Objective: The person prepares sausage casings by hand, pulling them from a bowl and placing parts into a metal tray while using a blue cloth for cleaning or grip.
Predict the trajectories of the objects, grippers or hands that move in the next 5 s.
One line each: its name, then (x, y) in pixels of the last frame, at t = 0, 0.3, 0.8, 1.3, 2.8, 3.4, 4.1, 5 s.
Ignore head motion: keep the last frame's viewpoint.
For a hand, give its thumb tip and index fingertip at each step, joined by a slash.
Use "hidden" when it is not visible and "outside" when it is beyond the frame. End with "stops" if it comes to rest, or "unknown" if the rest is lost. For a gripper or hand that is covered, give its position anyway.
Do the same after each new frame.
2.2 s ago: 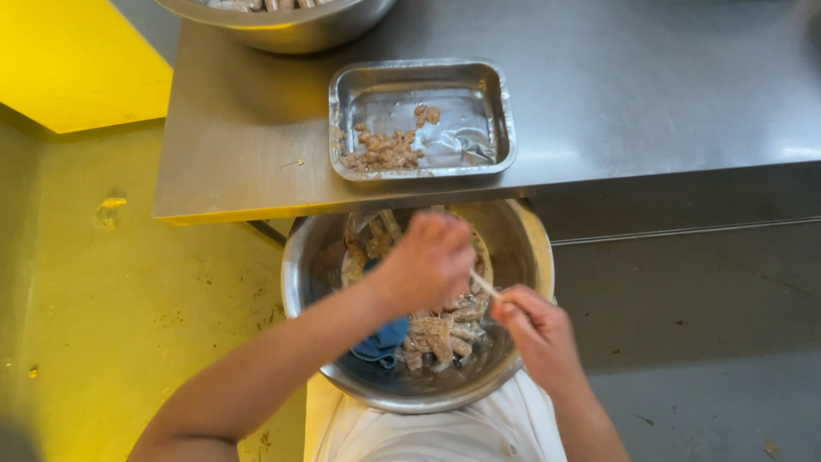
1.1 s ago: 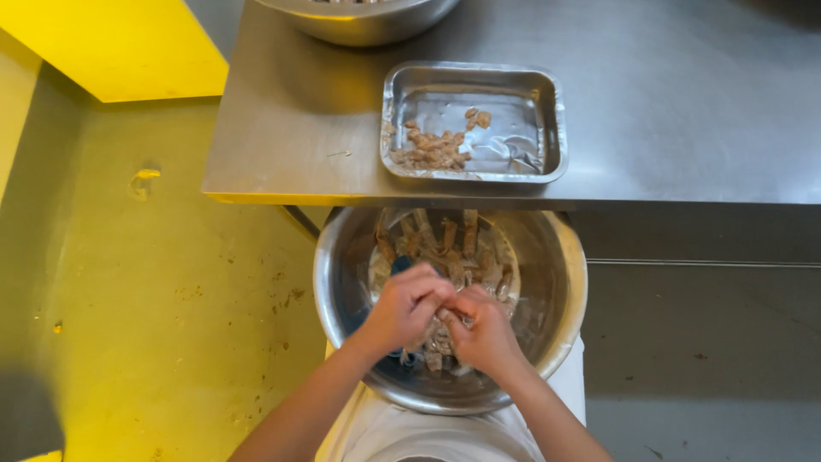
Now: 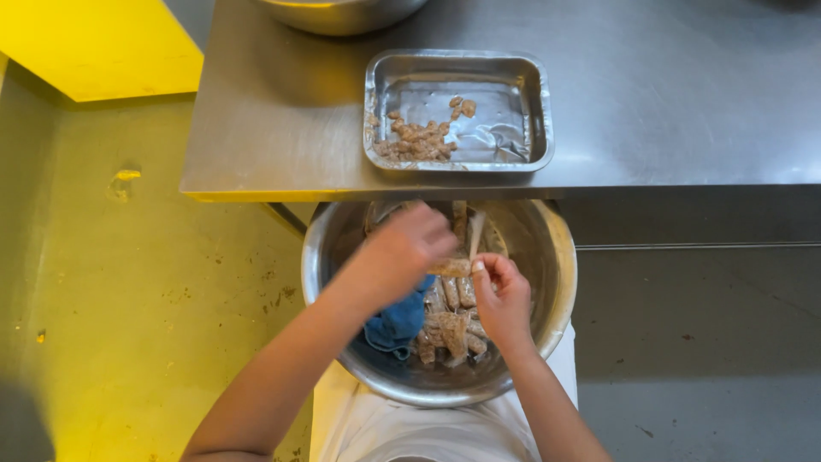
small sausage in clear casing: (454, 267) (455, 294) (454, 321) (439, 337) hidden hidden hidden hidden
small sausage in clear casing: hidden hidden hidden hidden (493, 246) (454, 300) (461, 324) (533, 292)
left hand: (442, 243)/(440, 252) (328, 150)/(330, 133) (448, 317)/(448, 313) (434, 335)/(433, 335) (425, 281)/(432, 266) (458, 232)/(470, 239) (458, 304)/(477, 276) (354, 192)/(383, 143)
right hand: (479, 267)/(475, 260) (480, 291)/(475, 284) (458, 312)/(453, 304) (442, 342)/(441, 335) (489, 255)/(497, 250) (472, 257)/(464, 259) (456, 287)/(445, 292) (534, 295)/(526, 296)

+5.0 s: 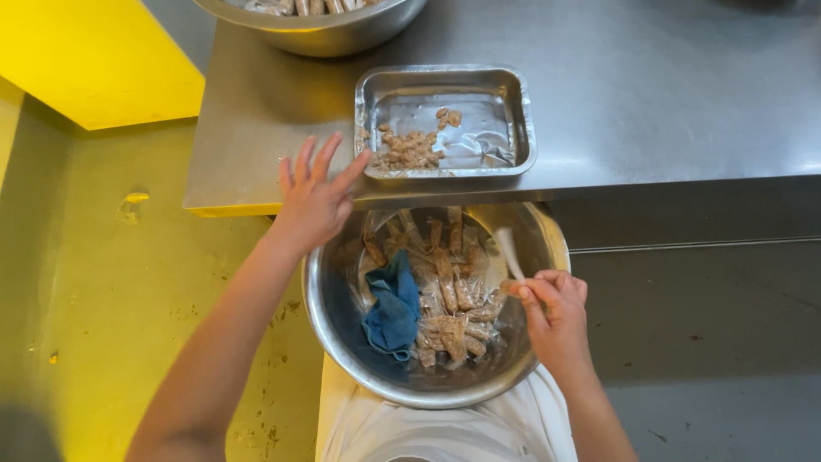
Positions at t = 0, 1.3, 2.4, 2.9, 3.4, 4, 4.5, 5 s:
blue cloth: (391, 307) (391, 307) (390, 316) (415, 322) (376, 286) stops
small sausage in clear casing: (521, 289) (444, 333) (443, 324) (435, 326) (432, 300) hidden hidden hidden
small sausage in clear casing: hidden hidden hidden hidden hidden (456, 287) (446, 331) (450, 335)
left hand: (345, 199)/(371, 152) (439, 325)/(437, 320) (409, 289)/(399, 260) (430, 305)/(426, 301) (435, 323)/(433, 287) (463, 273)/(462, 282) (414, 233)/(425, 256) (440, 317)/(447, 296)
right hand: (522, 291)/(514, 292) (447, 322)/(450, 312) (444, 302)/(433, 303) (432, 320)/(430, 323) (456, 279)/(454, 270) (464, 270)/(457, 272) (450, 309)/(437, 313) (441, 308)/(436, 315)

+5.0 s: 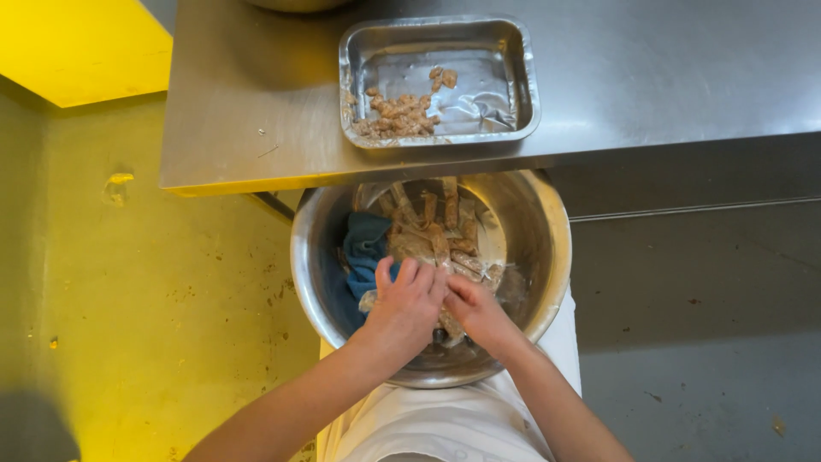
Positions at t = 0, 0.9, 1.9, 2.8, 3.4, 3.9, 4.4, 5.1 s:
blue cloth: (364, 257) (364, 257) (364, 257) (364, 257) (386, 275) (373, 283) stops
small sausage in clear casing: (448, 314) (500, 279) (444, 314) (439, 323) (436, 309) (419, 293) outside hidden
left hand: (436, 296)/(444, 274) (345, 181)/(365, 136) (436, 303)/(438, 302) (419, 278)/(419, 274) (424, 292)/(419, 275) (389, 275)/(385, 268) (322, 123)/(301, 43) (415, 206)/(426, 218)
right hand: (438, 286)/(433, 294) (494, 277)/(488, 283) (444, 301)/(445, 298) (435, 298)/(426, 301) (432, 296)/(425, 298) (421, 293)/(415, 302) (440, 188)/(448, 191) (447, 264)/(437, 271)

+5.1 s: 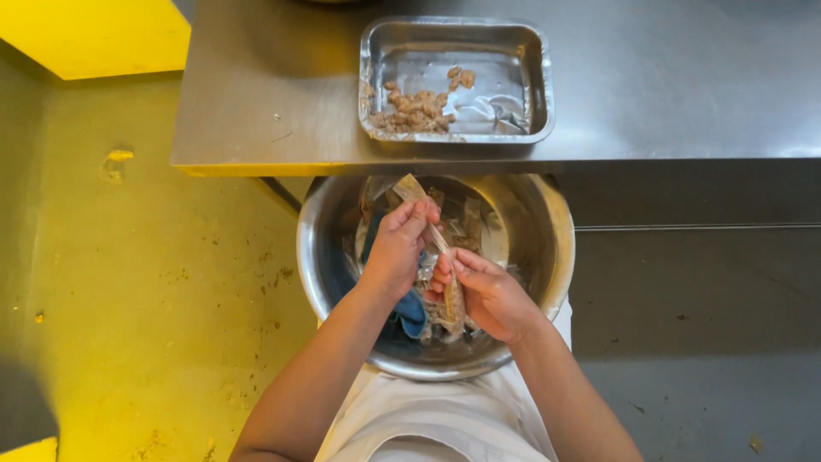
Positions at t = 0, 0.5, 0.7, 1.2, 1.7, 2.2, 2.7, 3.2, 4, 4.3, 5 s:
small sausage in clear casing: (452, 293) (450, 313) (442, 313) (545, 304) (429, 280) (429, 290) (446, 274) (451, 250) (453, 309) (447, 312) (437, 313)
left hand: (422, 202)/(433, 215) (443, 288)/(459, 261) (439, 293)/(434, 288) (394, 115)/(421, 119) (435, 269)/(445, 274) (434, 255)/(439, 261) (326, 156)/(305, 137) (447, 239)/(444, 233) (455, 293)/(458, 282) (442, 304)/(435, 304) (432, 271)/(429, 269)
right hand: (451, 261)/(441, 268) (441, 268)/(432, 281) (440, 297)/(442, 303) (549, 290)/(528, 299) (432, 264)/(432, 263) (433, 273)/(433, 267) (471, 265)/(467, 265) (470, 242)/(466, 240) (464, 282)/(461, 281) (454, 297)/(457, 286) (440, 290)/(431, 289)

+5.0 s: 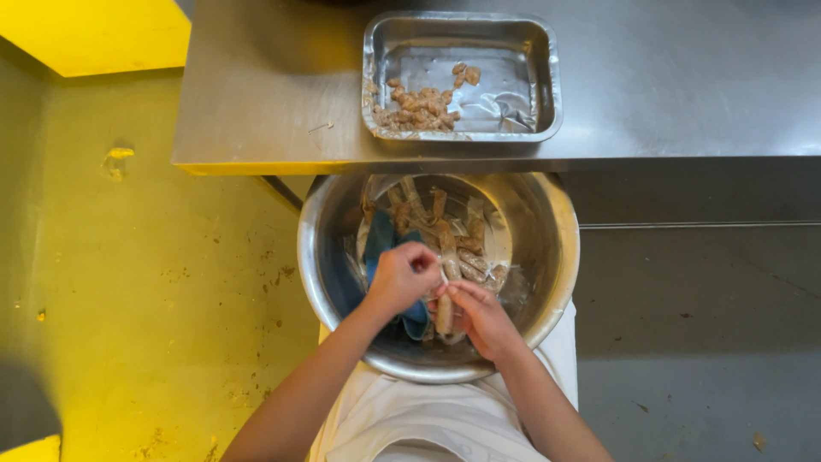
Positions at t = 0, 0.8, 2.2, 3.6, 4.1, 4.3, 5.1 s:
small sausage in clear casing: (444, 311) (414, 290) hidden hidden hidden hidden hidden
small sausage in clear casing: hidden hidden (447, 316) (553, 288) (441, 274) (441, 261) (466, 250)
left hand: (439, 268)/(436, 266) (377, 262)/(372, 264) (418, 230)/(449, 235) (410, 128)/(439, 119) (451, 260)/(463, 261) (441, 268)/(448, 283) (366, 189)/(384, 184)
right hand: (447, 287)/(437, 286) (418, 293)/(413, 301) (456, 281)/(451, 292) (554, 277)/(534, 290) (446, 255)/(443, 256) (459, 242)/(455, 249) (489, 236)/(486, 238)

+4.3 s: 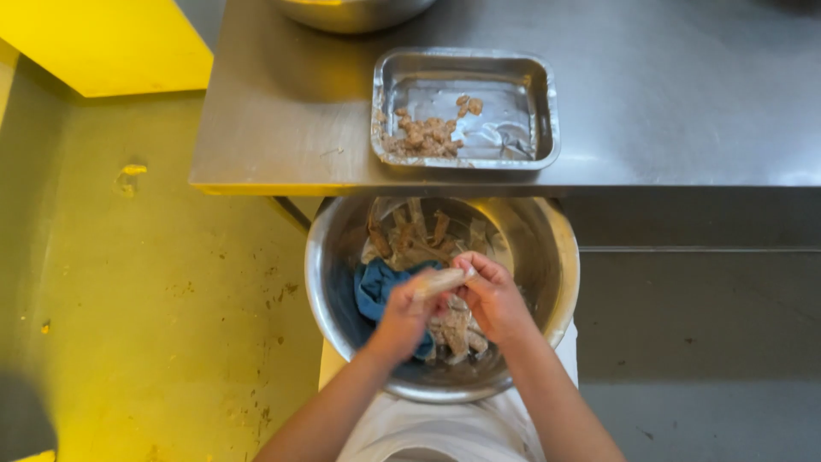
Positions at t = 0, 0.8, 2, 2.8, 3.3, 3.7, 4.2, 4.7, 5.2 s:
blue cloth: (381, 295) (381, 295) (381, 295) (381, 295) (428, 303) (410, 324) stops
small sausage in clear casing: (443, 281) (466, 271) (458, 328) (458, 330) (442, 323) (413, 298) hidden hidden hidden
small sausage in clear casing: hidden hidden hidden hidden hidden hidden (468, 250) (451, 310) (455, 328)
left hand: (442, 289)/(449, 303) (371, 212)/(388, 207) (453, 321)/(451, 319) (454, 293)/(454, 286) (434, 309)/(431, 303) (422, 311)/(399, 267) (430, 251)/(429, 233) (427, 225)/(437, 242) (448, 298)/(455, 283)
right hand: (460, 263)/(456, 270) (489, 257)/(486, 259) (464, 319)/(461, 307) (459, 309)/(450, 310) (439, 320)/(432, 321) (430, 276)/(420, 264) (478, 243)/(470, 246) (456, 295)/(445, 302) (444, 293)/(435, 287)

